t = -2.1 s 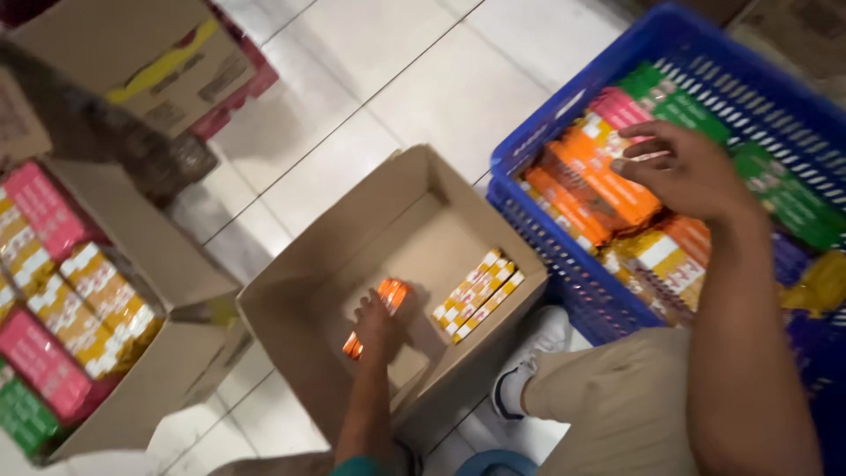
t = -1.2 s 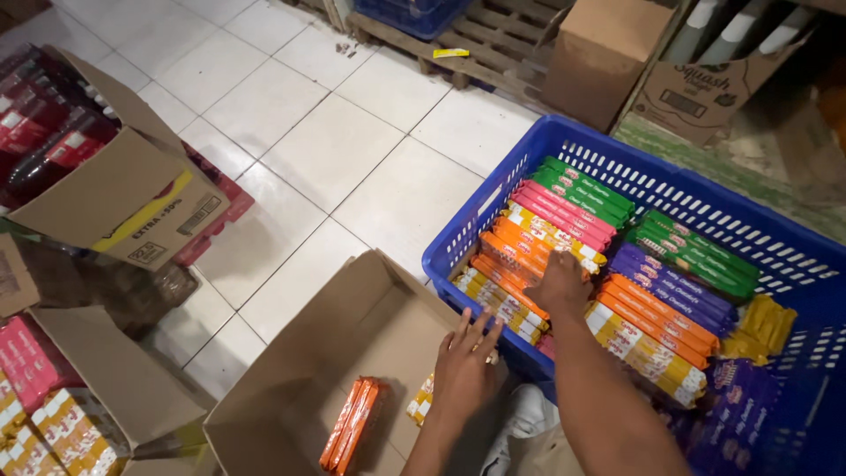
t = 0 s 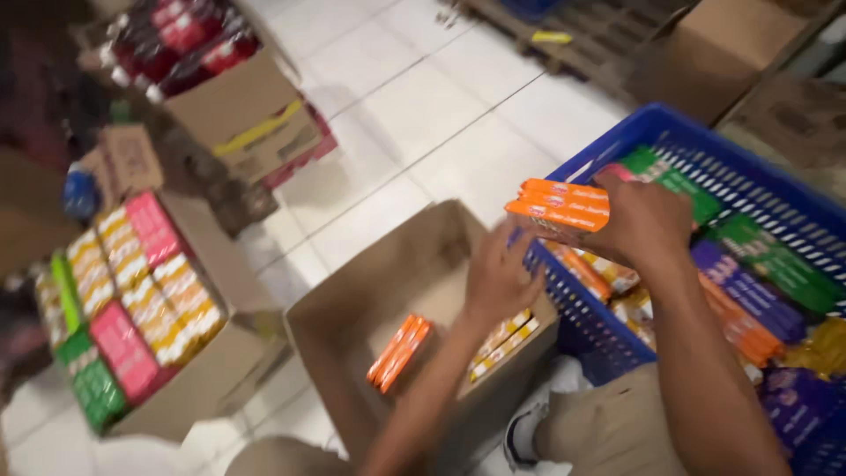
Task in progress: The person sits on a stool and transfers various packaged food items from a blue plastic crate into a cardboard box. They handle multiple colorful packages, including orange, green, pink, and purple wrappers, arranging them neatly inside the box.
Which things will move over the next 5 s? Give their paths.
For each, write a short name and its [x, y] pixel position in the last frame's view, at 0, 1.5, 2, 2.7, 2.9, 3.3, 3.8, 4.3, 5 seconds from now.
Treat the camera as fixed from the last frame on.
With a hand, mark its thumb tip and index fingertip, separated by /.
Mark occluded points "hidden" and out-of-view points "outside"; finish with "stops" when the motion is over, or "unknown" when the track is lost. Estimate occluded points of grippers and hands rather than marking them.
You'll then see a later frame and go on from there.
orange wafer pack bundle: [560, 206] [451, 322] [467, 315] stops
yellow Tango wafer pack: [624, 199] [624, 199] [616, 217] [626, 203] [658, 179] [462, 272] [453, 331] [451, 333] [462, 350]
left hand: [539, 264]/[534, 229] [491, 305]/[487, 291] [570, 324]/[586, 286] [566, 321]/[586, 284] [566, 327]/[584, 287] [469, 264]/[485, 266] [456, 335]/[442, 324] [466, 354]/[432, 333] [575, 319]/[590, 284]
right hand: [574, 243]/[593, 187] [632, 239]/[640, 227] [612, 264]/[624, 239] [624, 227]/[643, 211] [655, 195]/[671, 171] [497, 283]/[486, 260] [526, 267]/[525, 236] [626, 215]/[627, 200] [583, 276]/[608, 243]

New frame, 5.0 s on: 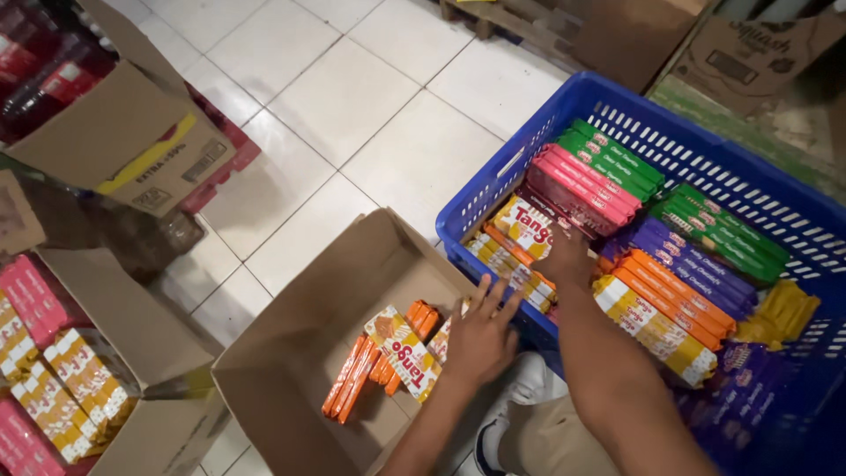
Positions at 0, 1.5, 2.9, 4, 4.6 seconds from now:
yellow Tango wafer pack: [531, 227] [401, 335] [392, 345] stops
yellow wafer pack bundle: [654, 331] [654, 331] [650, 335] [635, 299] [355, 298]
left hand: [513, 331]/[524, 291] [383, 385]/[378, 317] [526, 375]/[550, 338] [564, 370]/[565, 329] [364, 314]/[332, 284]
right hand: [528, 266]/[550, 226] [404, 385]/[357, 320] [610, 303]/[614, 269] [645, 336]/[675, 267] [402, 318]/[411, 251]

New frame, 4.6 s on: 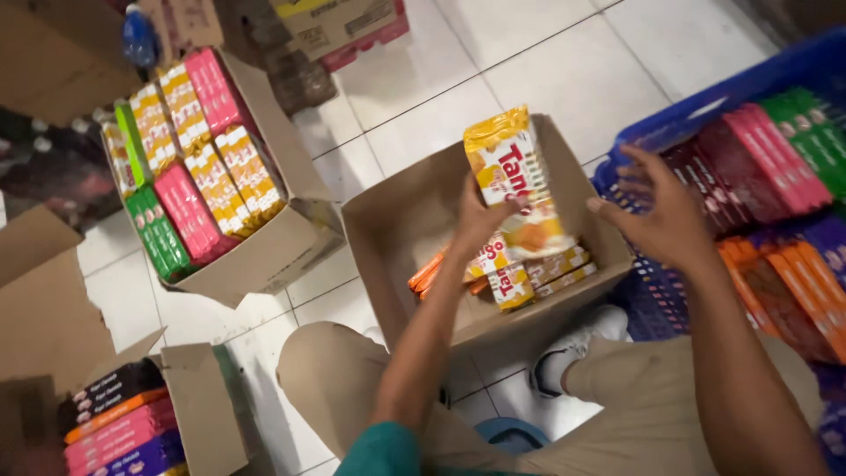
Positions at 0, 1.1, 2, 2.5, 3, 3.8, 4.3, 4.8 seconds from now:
yellow wafer pack bundle: [516, 185] [410, 253] [410, 259] [410, 259] [410, 259] [410, 259] hidden hidden
orange wafer pack bundle: [809, 288] [809, 288] [784, 287] [782, 288] [774, 217] [422, 241] [417, 247] [417, 247]
left hand: [523, 201]/[487, 168] [461, 234]/[435, 216] [705, 308]/[717, 284] [705, 306]/[717, 284] [711, 281]/[674, 207] [436, 244]/[417, 214] [499, 213]/[486, 191] [716, 312]/[710, 300]
right hand: [593, 207]/[622, 149] [592, 218]/[595, 174] [766, 333]/[812, 300] [779, 323]/[827, 291] [761, 272]/[834, 195] [586, 234]/[588, 194] [602, 235]/[605, 191] [728, 258]/[740, 194]

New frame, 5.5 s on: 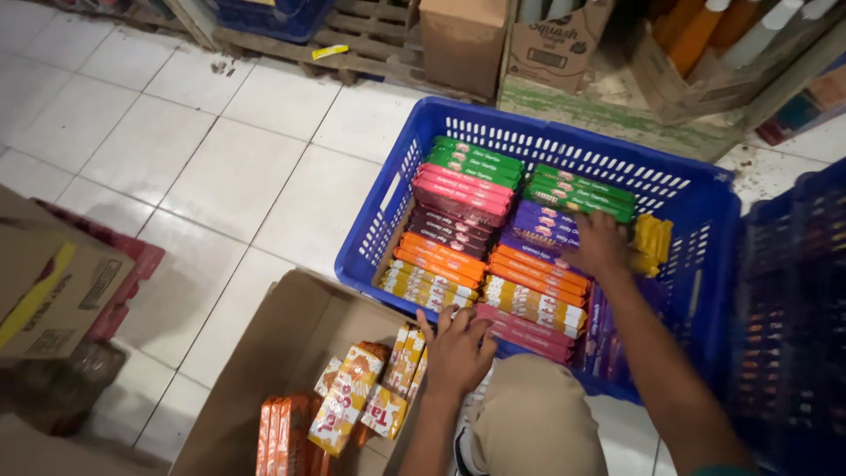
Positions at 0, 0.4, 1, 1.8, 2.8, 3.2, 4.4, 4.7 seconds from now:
purple wafer pack bundle: [553, 227] [544, 233] [502, 242] [309, 407] [311, 411] [310, 427] stops
green wafer pack bundle: [582, 193] [582, 193] [582, 193] [582, 193] [582, 193] [582, 193] [562, 212] [421, 279]
left hand: [489, 337]/[490, 327] [488, 335]/[488, 332] [478, 330]/[465, 300] [319, 423]/[275, 397] [320, 427]/[283, 406] [447, 366]/[439, 338] [493, 333]/[491, 315] [416, 337]/[401, 302]
right hand: [561, 256]/[575, 215] [551, 259]/[564, 207] [522, 286]/[534, 224] [357, 357]/[345, 323] [371, 375]/[354, 334] [460, 320]/[457, 277] [549, 249]/[554, 185] [400, 348]/[372, 272]

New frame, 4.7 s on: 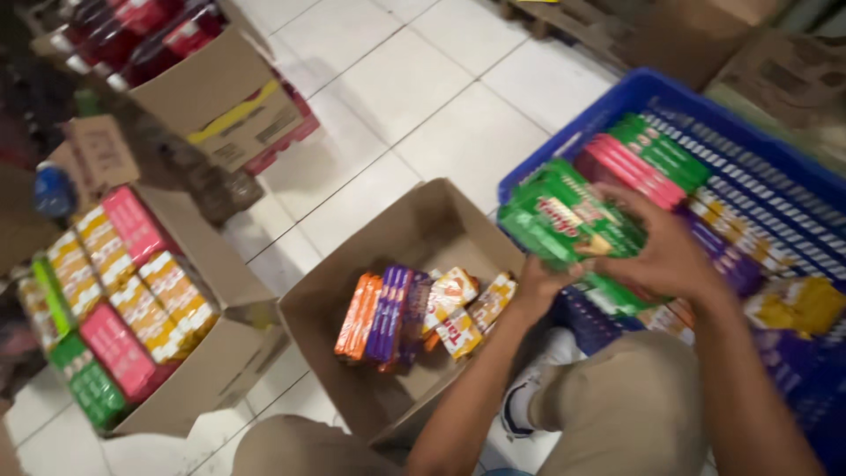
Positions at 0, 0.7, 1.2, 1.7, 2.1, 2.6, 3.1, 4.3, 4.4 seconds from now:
green wafer pack bundle: [575, 231] [441, 199] [435, 218] [442, 228] stops
pink wafer pack bundle: [632, 172] [632, 172] [632, 172] [632, 172] [632, 172] [626, 164] [618, 172] [410, 225] [398, 223]
left hand: [580, 269]/[567, 237] [454, 220]/[426, 205] [450, 228]/[423, 217] [506, 218]/[487, 191] [581, 264]/[571, 243] [599, 274]/[584, 240] [603, 274]/[588, 245] [414, 244]/[387, 200] [403, 238]/[375, 202]
right hand: [590, 262]/[594, 188] [512, 231]/[511, 191] [515, 240]/[509, 197] [529, 233]/[527, 199] [614, 226]/[605, 205] [631, 202]/[657, 165] [617, 207]/[643, 173] [497, 253]/[497, 197] [509, 249]/[515, 200]

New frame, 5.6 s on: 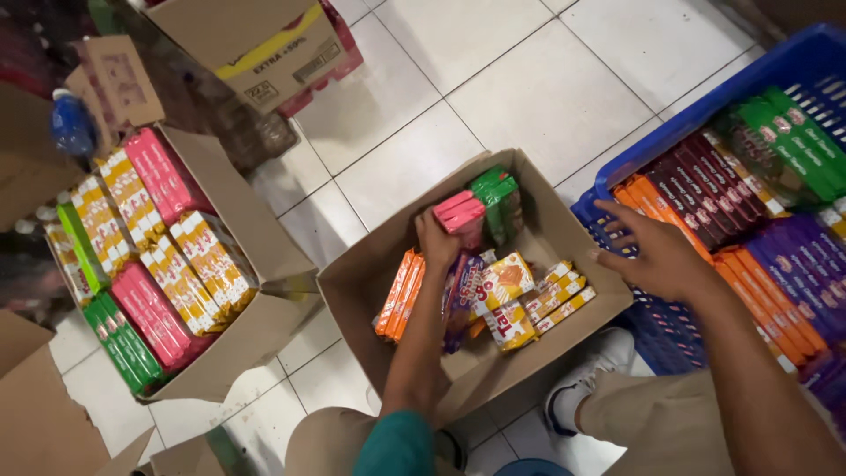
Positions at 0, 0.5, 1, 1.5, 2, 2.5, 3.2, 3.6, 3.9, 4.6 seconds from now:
pink wafer pack bundle: [460, 217] [437, 222] [444, 226] stops
green wafer pack bundle: [785, 145] [785, 145] [785, 145] [782, 140] [773, 149] [809, 249] [383, 264] [379, 265] [381, 264] [368, 283]
left hand: [466, 229]/[443, 210] [496, 230]/[455, 209] [709, 281]/[693, 264] [723, 285]/[695, 262] [724, 281]/[699, 263] [705, 247]/[707, 246] [397, 297]/[370, 258] [393, 282]/[372, 259] [395, 277]/[362, 248] [436, 362]/[429, 329]
right hand: [596, 259]/[595, 203] [615, 256]/[613, 205] [760, 230]/[765, 203] [771, 185]/[830, 137] [764, 184]/[815, 163] [842, 296]/outside [543, 296]/[546, 249] [552, 288]/[556, 250] [560, 288]/[562, 252] [546, 294]/[547, 267]

